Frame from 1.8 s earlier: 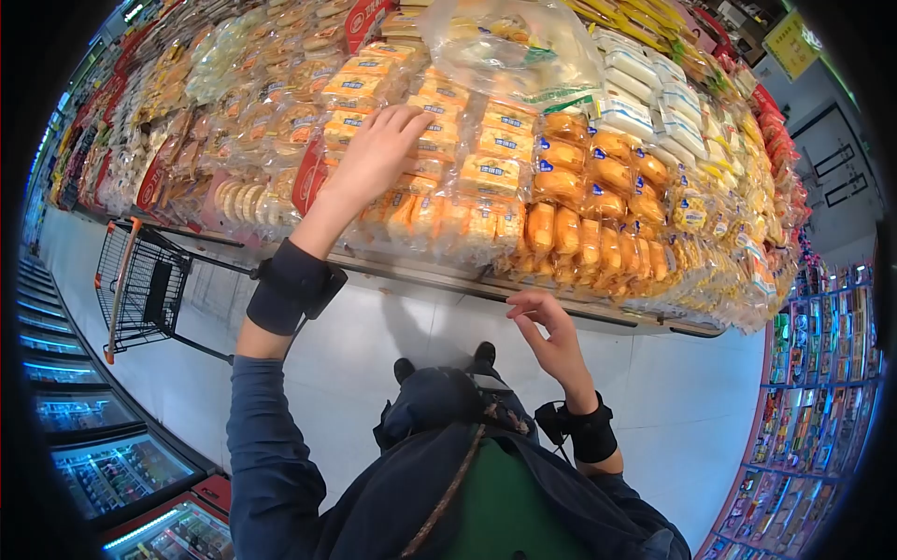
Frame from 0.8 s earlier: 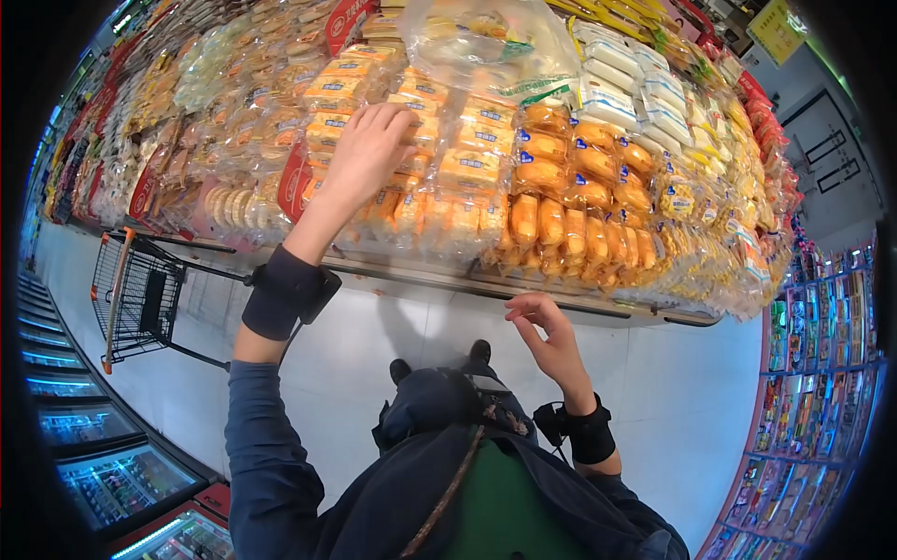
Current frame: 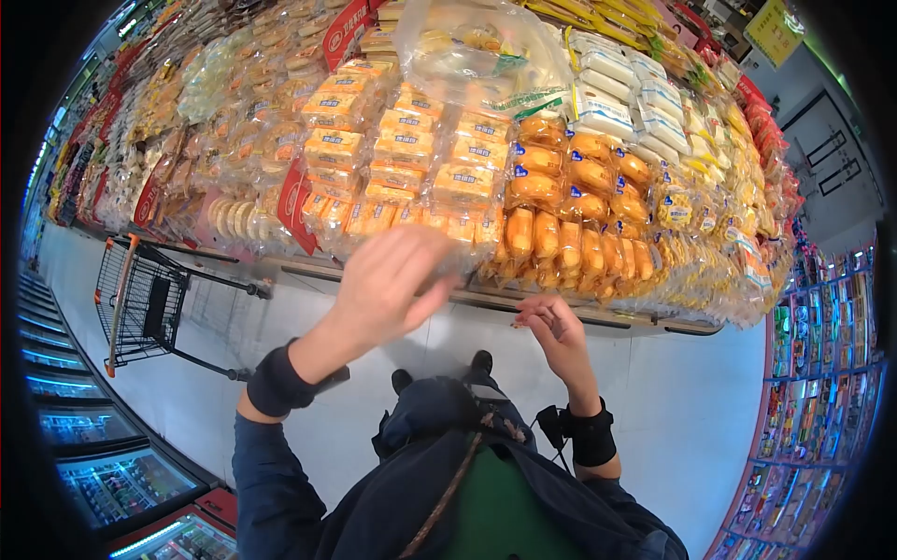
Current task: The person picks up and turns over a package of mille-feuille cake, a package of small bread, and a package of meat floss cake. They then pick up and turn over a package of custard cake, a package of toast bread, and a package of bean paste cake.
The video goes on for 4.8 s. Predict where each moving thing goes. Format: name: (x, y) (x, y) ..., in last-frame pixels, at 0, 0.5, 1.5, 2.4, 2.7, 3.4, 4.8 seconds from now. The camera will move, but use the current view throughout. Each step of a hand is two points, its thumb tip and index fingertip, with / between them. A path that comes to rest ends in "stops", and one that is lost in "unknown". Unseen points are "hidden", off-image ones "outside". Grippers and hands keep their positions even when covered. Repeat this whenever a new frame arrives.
yellow custard cake in clear wrapper: hidden hidden hidden hidden hidden (520, 216) (527, 313)
left hand: (445, 273)/(451, 242) (444, 301)/(442, 279) (460, 243)/(463, 222) (351, 228)/(354, 207) (356, 232)/(359, 211) (447, 233)/(464, 176) (510, 348)/(487, 303)
right hand: (530, 319)/(525, 307) (539, 315)/(533, 304) (543, 259)/(534, 247) (472, 44)/(472, 31) (467, 32)/(469, 21) (542, 210)/(544, 184) (557, 323)/(554, 294)

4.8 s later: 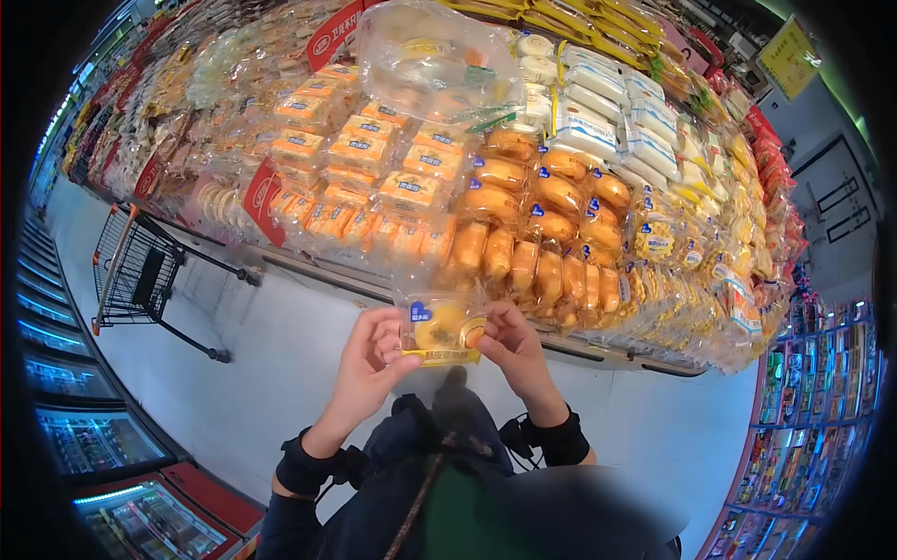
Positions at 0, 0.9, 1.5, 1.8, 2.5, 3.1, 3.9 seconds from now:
yellow custard cake in clear wrapper: (443, 329) (434, 465) (584, 541) (621, 557) (691, 533) (748, 478) (780, 423)
left hand: (417, 362)/(401, 313) (401, 478)/(404, 438) (559, 553)/(572, 526) outside/(617, 543) (684, 524)/(691, 537) (745, 473)/(746, 483) (774, 427)/(785, 412)
right hand: (476, 345)/(478, 314) (452, 482)/(470, 475) (589, 552)/(602, 547) outside (689, 532)/(702, 538) (746, 477)/(750, 487) (775, 431)/(786, 419)

